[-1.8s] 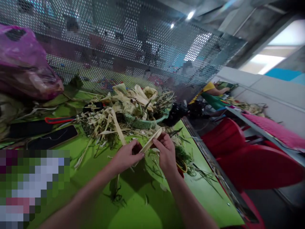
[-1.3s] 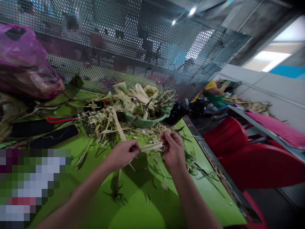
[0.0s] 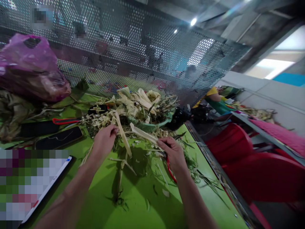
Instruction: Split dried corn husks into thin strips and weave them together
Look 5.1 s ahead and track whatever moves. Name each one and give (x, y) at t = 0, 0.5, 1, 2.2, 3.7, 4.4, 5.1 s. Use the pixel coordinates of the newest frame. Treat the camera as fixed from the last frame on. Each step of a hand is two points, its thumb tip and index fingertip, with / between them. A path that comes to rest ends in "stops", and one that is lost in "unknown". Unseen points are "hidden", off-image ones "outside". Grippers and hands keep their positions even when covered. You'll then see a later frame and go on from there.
wide pale corn husk strip: (144, 135) (138, 140) (150, 127) (137, 133) (138, 133) (134, 135) (150, 127)
left hand: (116, 130)/(119, 130) (127, 133)/(128, 134) (109, 123)/(107, 115) (145, 146)/(143, 144) (138, 144)/(139, 146) (136, 144)/(133, 149) (112, 129)/(109, 126)
right hand: (159, 141)/(158, 143) (149, 146)/(149, 146) (158, 141)/(158, 141) (143, 150)/(145, 152) (141, 152)/(143, 155) (143, 150)/(144, 153) (153, 144)/(153, 144)

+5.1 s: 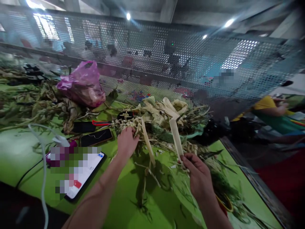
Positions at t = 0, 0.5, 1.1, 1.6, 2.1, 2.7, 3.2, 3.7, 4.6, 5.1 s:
wide pale corn husk strip: (176, 139) (175, 139) (160, 148) stops
thin corn husk strip with flared tip: hidden (147, 127) (165, 133) (169, 147) (179, 122) (144, 113) (144, 115) (156, 107) (147, 101) (144, 102)
left hand: (138, 135)/(136, 133) (144, 136)/(143, 135) (157, 145)/(155, 143) (148, 138)/(147, 139) (150, 147)/(154, 147) (154, 154)/(157, 149) (153, 150)/(156, 145) (143, 138)/(141, 127) (146, 141)/(147, 129) (144, 142)/(145, 130)
right hand: (182, 157)/(181, 158) (181, 157)/(181, 158) (182, 147)/(180, 139) (191, 143)/(190, 143) (207, 116)/(211, 115) (150, 111)/(147, 102) (147, 114)/(147, 112) (165, 104)/(166, 102) (152, 104)/(149, 97) (133, 109)/(131, 109)

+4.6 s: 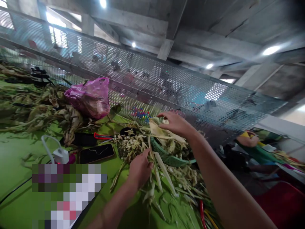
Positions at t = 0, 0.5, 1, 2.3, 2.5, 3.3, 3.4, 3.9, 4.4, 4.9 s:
thin corn husk strip with flared tip: (155, 122) (154, 123) (152, 124) (178, 168) (178, 168) (178, 173) (179, 171) (195, 169) (178, 168) (174, 164)
left hand: (152, 163)/(151, 150) (149, 164)/(150, 150) (145, 145)/(148, 144) (169, 173)/(168, 177) (168, 173)/(167, 178) (161, 163)/(161, 167) (156, 157)/(155, 161) (144, 153)/(142, 142) (173, 177)/(169, 181) (169, 172)/(165, 176)
right hand: (160, 126)/(157, 118) (137, 126)/(135, 125) (153, 121)/(153, 119) (176, 176)/(176, 178) (175, 176)/(176, 178) (180, 177)/(183, 180) (182, 176)/(185, 179) (192, 173)/(192, 175) (174, 177)/(172, 174) (171, 178)/(170, 179)

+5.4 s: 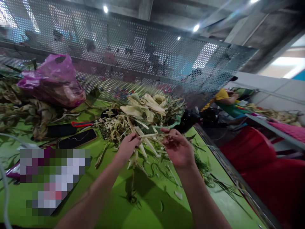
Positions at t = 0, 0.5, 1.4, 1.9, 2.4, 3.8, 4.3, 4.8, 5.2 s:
thin corn husk strip with flared tip: (149, 135) (140, 129) (151, 145) (148, 145) (145, 146) (155, 136) (155, 136) (144, 130) (141, 129)
left hand: (140, 139)/(138, 143) (137, 134)/(133, 140) (148, 147)/(144, 152) (147, 146)/(143, 151) (144, 145)/(141, 150) (152, 144)/(150, 148) (151, 144)/(148, 147) (147, 139)/(144, 141) (145, 139)/(140, 141)
right hand: (172, 136)/(173, 139) (227, 136)/(227, 137) (156, 139)/(155, 141) (151, 144)/(148, 144) (152, 146)/(151, 148) (154, 142)/(153, 143) (151, 142)/(150, 143) (152, 142)/(151, 140) (146, 146)/(144, 146)

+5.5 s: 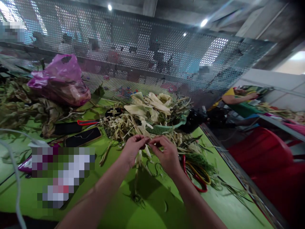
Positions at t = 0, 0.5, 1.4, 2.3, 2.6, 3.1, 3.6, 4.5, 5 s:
thin corn husk strip with flared tip: (145, 130) (146, 133) (153, 135) (148, 133) (153, 134) (149, 132) (154, 133) (150, 129) (152, 129)

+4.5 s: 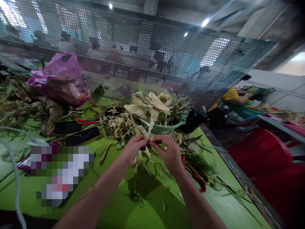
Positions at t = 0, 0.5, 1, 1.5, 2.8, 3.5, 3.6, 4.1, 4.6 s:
thin corn husk strip with flared tip: (150, 129) (151, 129) (154, 132) (152, 132) (152, 135) (155, 134) (154, 134) (153, 137) (157, 136)

